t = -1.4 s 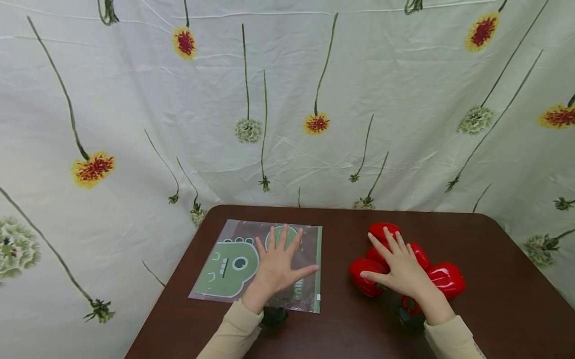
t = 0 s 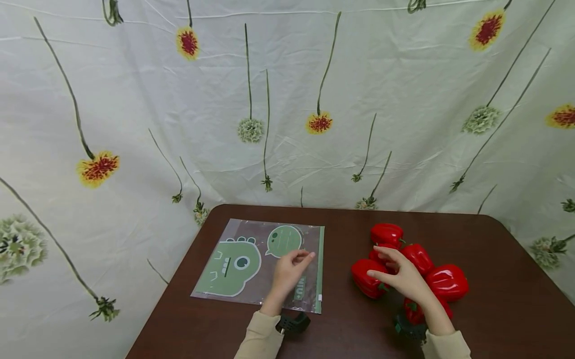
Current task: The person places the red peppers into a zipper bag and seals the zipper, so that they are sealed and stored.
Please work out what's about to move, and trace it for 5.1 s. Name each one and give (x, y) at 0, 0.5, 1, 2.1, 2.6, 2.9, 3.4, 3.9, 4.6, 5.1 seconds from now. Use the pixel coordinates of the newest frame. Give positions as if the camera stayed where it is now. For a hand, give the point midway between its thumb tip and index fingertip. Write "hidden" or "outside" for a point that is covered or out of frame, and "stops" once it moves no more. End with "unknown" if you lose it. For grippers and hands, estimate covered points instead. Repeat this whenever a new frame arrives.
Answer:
clear zipper bag with green dinosaur print: (263, 264) (263, 264) (263, 264) (266, 261) (267, 257) (270, 255) (274, 255) stops
red bell pepper: (368, 277) (368, 277) (362, 278) (360, 274) (353, 259) (346, 253) (335, 250) (338, 250) (340, 248) (337, 245)
left hand: (301, 254) (301, 263) (304, 267) (304, 271) (300, 258) (302, 254) (306, 255) (305, 252) (309, 252) (310, 251)
right hand: (361, 258) (356, 265) (349, 268) (349, 264) (344, 251) (339, 245) (330, 244) (331, 243) (335, 244) (338, 241)

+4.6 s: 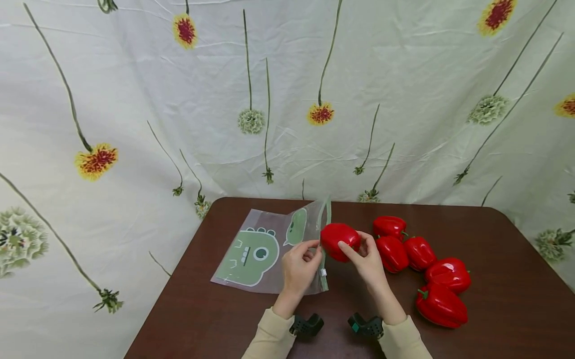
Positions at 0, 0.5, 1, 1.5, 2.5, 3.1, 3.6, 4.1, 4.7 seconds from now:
red bell pepper: (341, 241) (338, 237) (337, 231) (324, 237) (304, 235) stops
red bell pepper: (391, 253) (391, 253) (391, 253) (391, 253) (391, 253) (391, 253) (384, 253) (378, 253) (365, 247)
right hand: (336, 237) (338, 234) (340, 234) (335, 236) (369, 230) (379, 234) (378, 239) (370, 245) (361, 235)

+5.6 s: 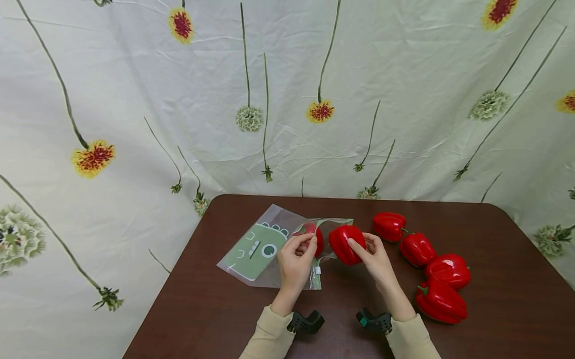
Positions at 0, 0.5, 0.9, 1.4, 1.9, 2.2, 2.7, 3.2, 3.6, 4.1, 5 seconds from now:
red bell pepper: (348, 244) (344, 246) (333, 243) (331, 242) (326, 241) (326, 232) (339, 240) stops
right hand: (345, 236) (343, 238) (336, 242) (334, 242) (328, 244) (329, 241) (340, 236) (378, 231) (408, 229) (438, 240) (436, 281)

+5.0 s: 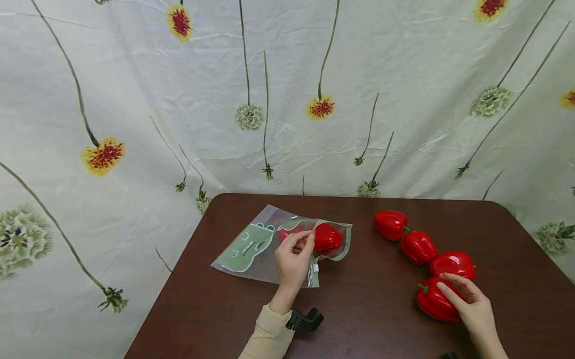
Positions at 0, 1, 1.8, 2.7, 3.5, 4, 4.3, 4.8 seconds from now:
red bell pepper: (440, 299) (427, 295) (397, 256) (352, 247) (336, 249) (332, 247) stops
right hand: (428, 277) (411, 286) (384, 250) (345, 244) (333, 247) (327, 245) stops

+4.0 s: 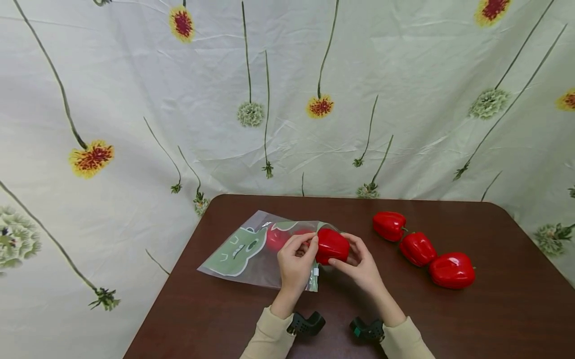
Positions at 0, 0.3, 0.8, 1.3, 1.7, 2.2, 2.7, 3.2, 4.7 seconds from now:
red bell pepper: (330, 247) (328, 246) (325, 246) (321, 247) (311, 250) hidden hidden hidden hidden
right hand: (325, 246) (323, 247) (322, 245) (320, 247) (314, 251) (327, 245) (354, 235) (388, 230) (455, 248)

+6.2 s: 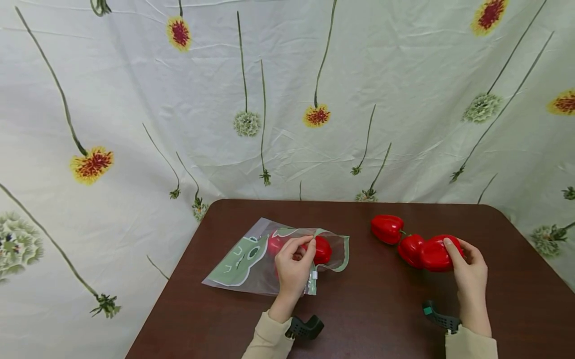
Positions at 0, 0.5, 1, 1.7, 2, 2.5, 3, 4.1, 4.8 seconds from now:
red bell pepper: (441, 253) (416, 247) (387, 246) (353, 253) (344, 255) (334, 254) (323, 254) (315, 254) (315, 254)
right hand: (440, 240) (415, 234) (385, 233) (351, 239) (344, 243) (336, 246) (322, 251) (338, 246) (384, 236)

